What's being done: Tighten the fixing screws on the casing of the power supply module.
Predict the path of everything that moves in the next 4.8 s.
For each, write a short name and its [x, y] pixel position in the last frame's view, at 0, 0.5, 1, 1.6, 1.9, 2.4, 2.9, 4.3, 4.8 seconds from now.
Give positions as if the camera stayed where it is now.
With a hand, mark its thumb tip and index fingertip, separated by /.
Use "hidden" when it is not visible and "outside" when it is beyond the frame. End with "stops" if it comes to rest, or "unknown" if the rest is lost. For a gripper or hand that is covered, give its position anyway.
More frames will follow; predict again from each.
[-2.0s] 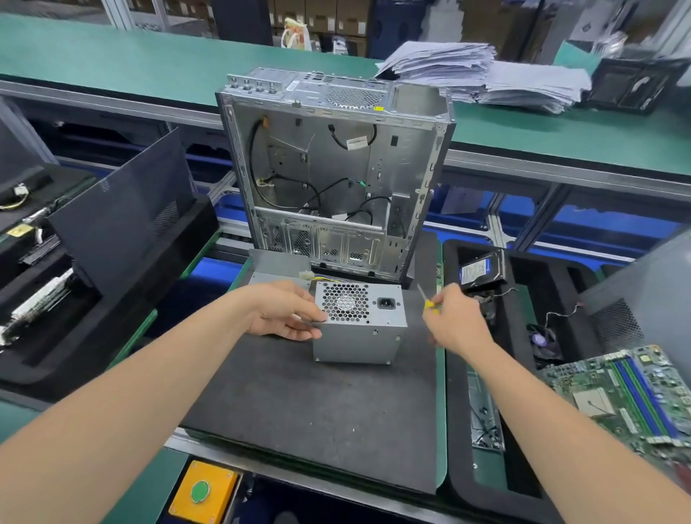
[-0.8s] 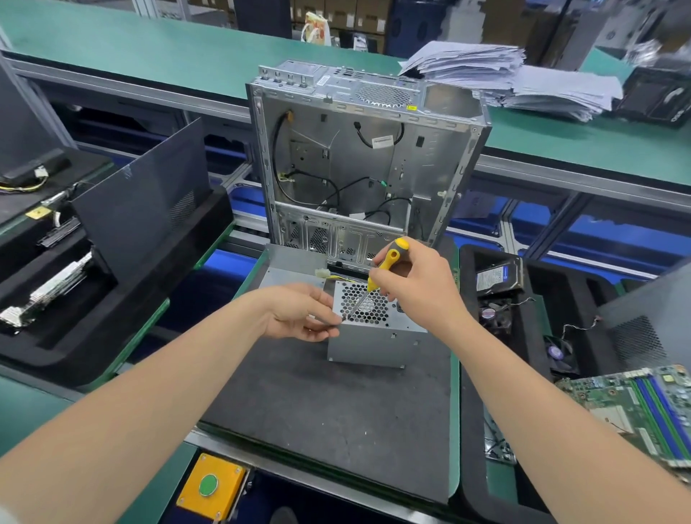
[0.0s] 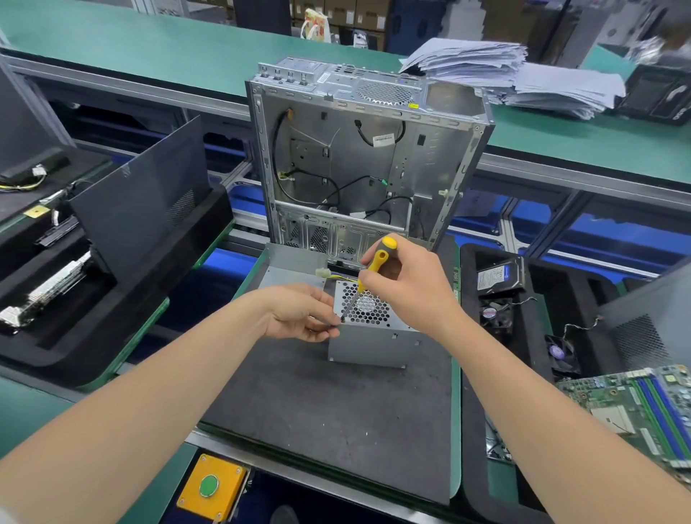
yellow and black screwdriver: [369, 273] [363, 268] [373, 274] [362, 284] [363, 283] [360, 280] [352, 270] stops
right hand: [367, 274]/[367, 267] [361, 269]/[358, 259] [370, 279]/[367, 267] [354, 290]/[353, 279] [355, 290]/[354, 278] [355, 285]/[354, 273] [349, 273]/[336, 252] [331, 271]/[331, 262] [327, 270]/[340, 264]

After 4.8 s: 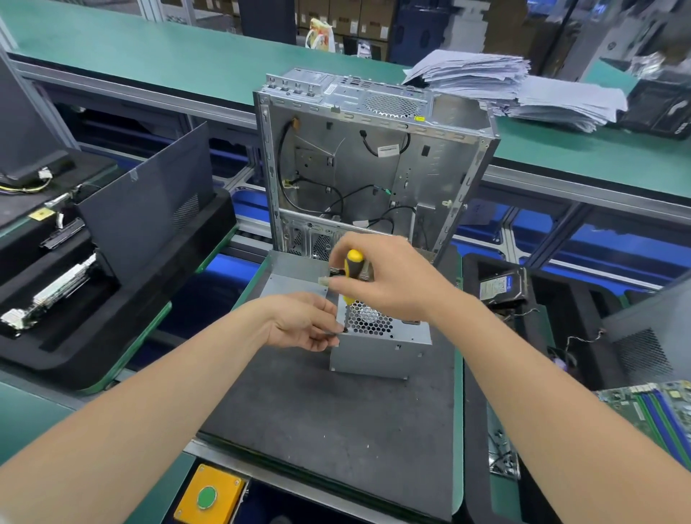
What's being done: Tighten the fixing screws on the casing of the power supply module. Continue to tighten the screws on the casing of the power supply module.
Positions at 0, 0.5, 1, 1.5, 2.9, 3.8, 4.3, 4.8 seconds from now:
yellow and black screwdriver: [352, 281] [348, 280] [339, 284] [356, 281] [433, 388] [434, 375] stops
left hand: [341, 333]/[335, 321] [341, 333]/[333, 321] [340, 333]/[339, 319] [339, 334]/[332, 318] [406, 278]/[417, 278] [508, 403]/[512, 406] [494, 413]/[497, 413] [506, 416]/[510, 409]
right hand: [331, 282]/[345, 276] [328, 289]/[338, 272] [330, 298]/[333, 283] [331, 288]/[350, 272] [451, 396]/[427, 377] [537, 400]/[536, 370] [540, 396]/[533, 371] [541, 395]/[531, 370]

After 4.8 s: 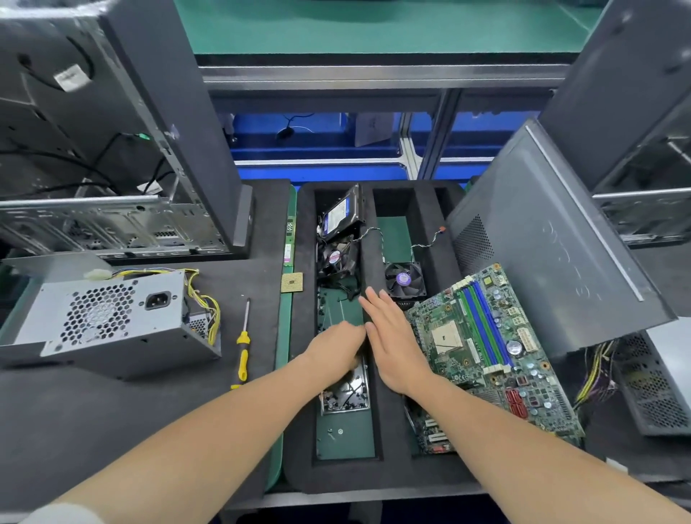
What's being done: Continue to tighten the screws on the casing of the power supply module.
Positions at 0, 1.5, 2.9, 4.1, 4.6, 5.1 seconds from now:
yellow and black screwdriver: [243, 345] [127, 188] [99, 217] [51, 278] [56, 282] [37, 280]
left hand: [347, 351]/[352, 342] [93, 280]/[89, 282] [55, 252]/[80, 252] [110, 324]/[126, 275] [113, 330]/[128, 261] [118, 327]/[135, 261]
right hand: [371, 321]/[363, 297] [88, 165]/[107, 185] [49, 189]/[83, 214] outside/[14, 259] outside/[37, 265] [1, 295]/outside

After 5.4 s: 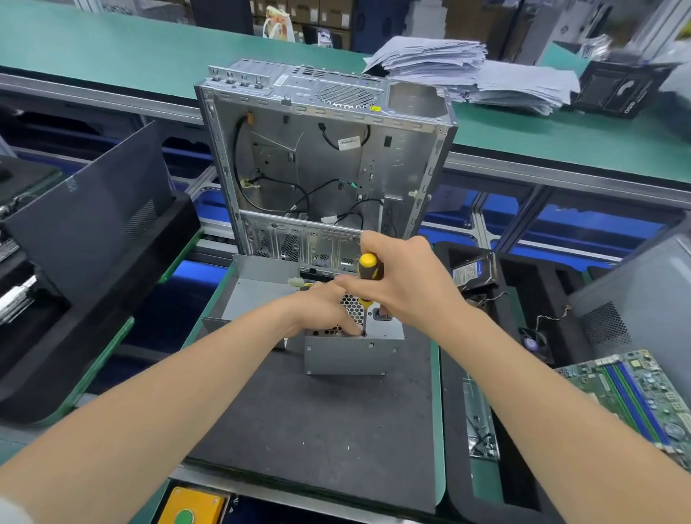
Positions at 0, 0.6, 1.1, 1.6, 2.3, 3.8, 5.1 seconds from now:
yellow and black screwdriver: [367, 283] [369, 280] [378, 282] [370, 291] [373, 283] [376, 278] [409, 291]
left hand: [361, 329]/[363, 290] [360, 329]/[365, 284] [362, 330]/[366, 287] [358, 332]/[366, 306] [362, 333]/[368, 286] [361, 332]/[368, 286] [364, 323]/[359, 305]
right hand: [340, 278]/[382, 270] [353, 287]/[381, 270] [365, 292]/[371, 283] [366, 299]/[359, 290] [365, 296]/[364, 287] [354, 288]/[386, 279] [393, 293]/[399, 305]

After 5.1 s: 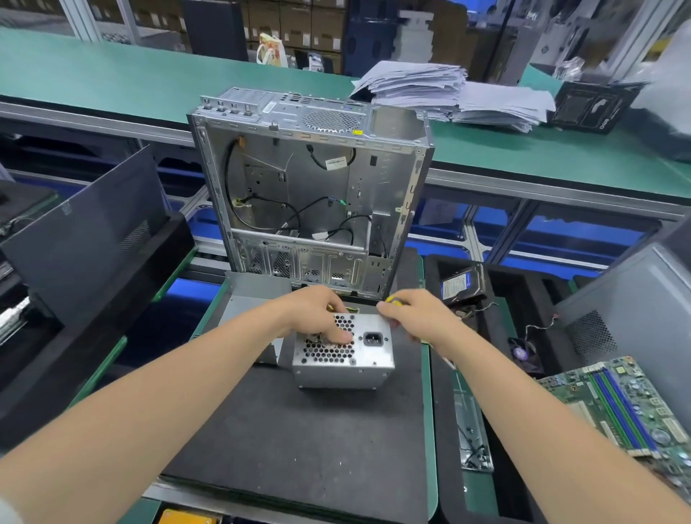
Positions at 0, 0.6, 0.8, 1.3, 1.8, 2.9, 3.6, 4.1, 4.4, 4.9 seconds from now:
yellow and black screwdriver: [396, 304] [399, 327] [386, 326] [383, 324] [388, 308] [418, 323] [404, 377] stops
gray metal power supply module: [344, 350] [340, 367] [337, 371] [336, 373] [335, 375] [334, 372] [339, 368] stops
left hand: [352, 336]/[348, 318] [334, 405]/[337, 377] [347, 395]/[333, 387] [335, 327]/[356, 307] [352, 337]/[354, 326] [365, 316]/[375, 314] [406, 342]/[417, 348] [471, 409]/[469, 409] [468, 410]/[471, 411] [470, 401]/[474, 401]
right hand: [381, 306]/[387, 318] [388, 336]/[394, 336] [360, 339]/[372, 323] [372, 332]/[371, 322] [371, 316]/[380, 318] [403, 314]/[415, 330] [461, 361]/[455, 349] [505, 373]/[505, 348] stops

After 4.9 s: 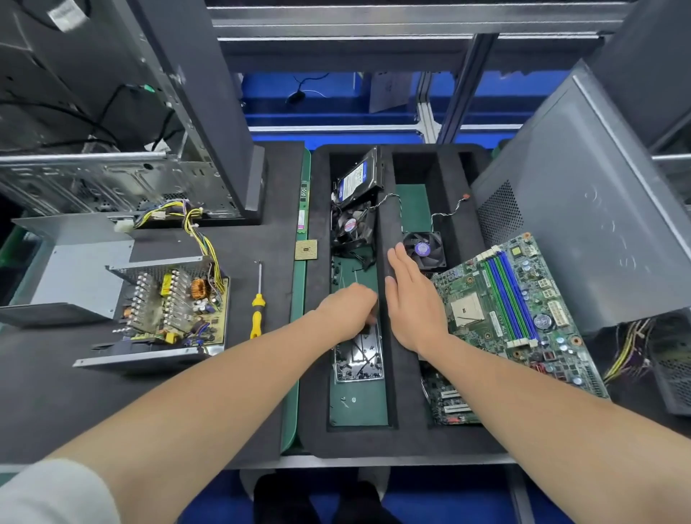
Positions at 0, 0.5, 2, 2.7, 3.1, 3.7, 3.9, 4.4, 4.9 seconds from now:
left hand: [358, 312]/[365, 311] [360, 285]/[364, 291] [341, 324]/[345, 326] [352, 331]/[348, 329] [366, 351]/[364, 351] [363, 350]/[364, 343] [365, 351]/[364, 343] [363, 345]/[365, 338] [318, 291]/[325, 288]

